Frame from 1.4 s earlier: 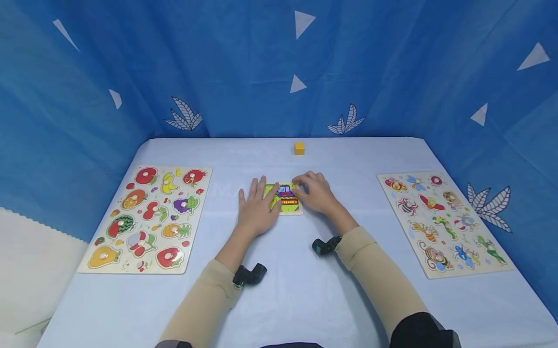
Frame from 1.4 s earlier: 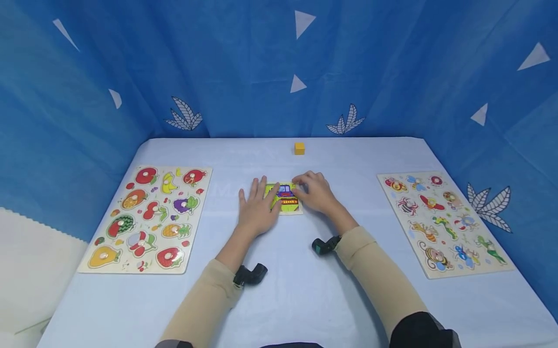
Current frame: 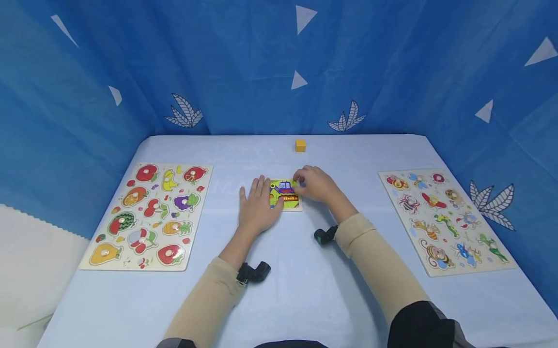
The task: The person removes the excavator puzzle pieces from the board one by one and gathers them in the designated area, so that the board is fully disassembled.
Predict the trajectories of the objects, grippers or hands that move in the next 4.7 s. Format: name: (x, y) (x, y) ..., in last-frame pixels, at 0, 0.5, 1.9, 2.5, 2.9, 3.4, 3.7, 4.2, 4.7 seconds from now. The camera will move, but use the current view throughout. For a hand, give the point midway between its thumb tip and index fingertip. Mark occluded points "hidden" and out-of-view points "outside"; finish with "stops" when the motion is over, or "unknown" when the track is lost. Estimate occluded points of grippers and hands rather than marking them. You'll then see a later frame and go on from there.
green corner piece with red track: (295, 202) (295, 202) (295, 202) (295, 202) (292, 196) (293, 196) (293, 195) (315, 191) (358, 194)
right hand: (292, 186) (292, 187) (294, 185) (294, 188) (290, 196) (290, 196) (289, 193) (313, 188) (356, 193)

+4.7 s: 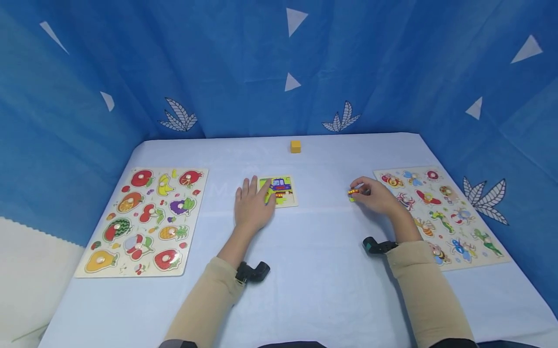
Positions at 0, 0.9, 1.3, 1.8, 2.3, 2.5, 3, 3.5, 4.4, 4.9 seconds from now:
green edge piece with side tabs: (279, 200) (279, 200) (279, 200) (279, 200) (279, 200) (276, 201) (277, 198) (280, 195) (320, 191) (330, 194)
right hand: (352, 192) (357, 193) (356, 194) (321, 193) (284, 201) (281, 202) (283, 200) (286, 193) (322, 191) (332, 193)

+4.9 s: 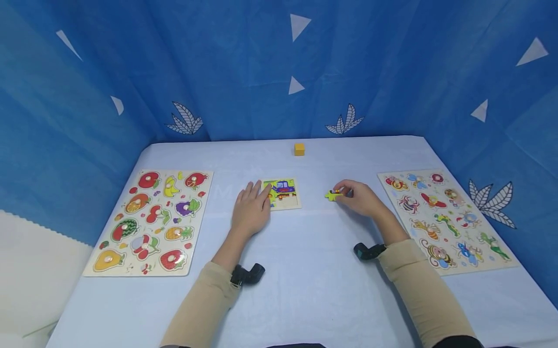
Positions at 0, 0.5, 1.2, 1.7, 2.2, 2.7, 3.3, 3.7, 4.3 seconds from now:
right hand: (336, 195) (335, 196) (333, 198) (301, 198) (279, 203) (275, 206) (271, 204) (267, 199) (268, 199)

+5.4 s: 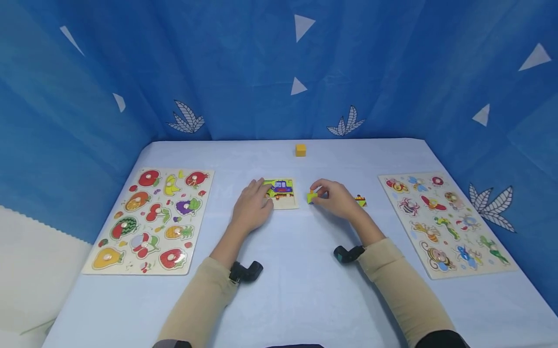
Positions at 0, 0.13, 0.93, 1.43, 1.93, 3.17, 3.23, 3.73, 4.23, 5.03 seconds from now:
right hand: (311, 195) (311, 196) (302, 193) (288, 193) stops

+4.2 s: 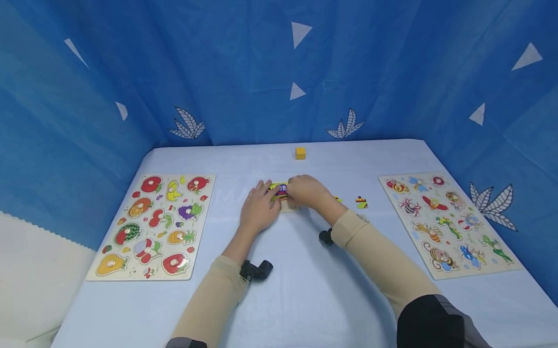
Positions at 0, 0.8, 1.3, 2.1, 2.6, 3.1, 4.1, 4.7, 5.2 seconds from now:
purple and red jigsaw piece: hidden (288, 195) (289, 194) (289, 191) (291, 191) (290, 193) (290, 192) (290, 190) (309, 190)
right hand: (291, 198) (291, 197) (290, 197) (288, 189) (290, 193) (290, 195) (290, 196) (290, 192) (309, 186)

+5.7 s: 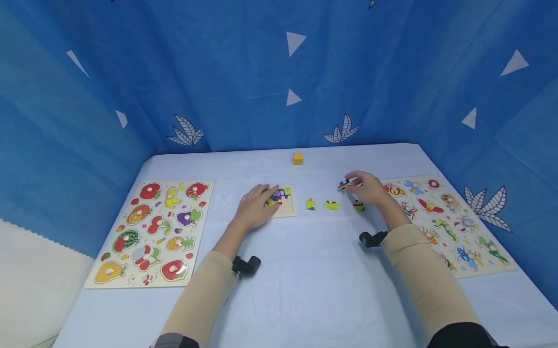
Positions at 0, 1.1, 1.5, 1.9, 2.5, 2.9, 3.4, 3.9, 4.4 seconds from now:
left hand: (278, 195) (263, 196) stops
right hand: (347, 183) (353, 183) (313, 184) (283, 193) (270, 201) stops

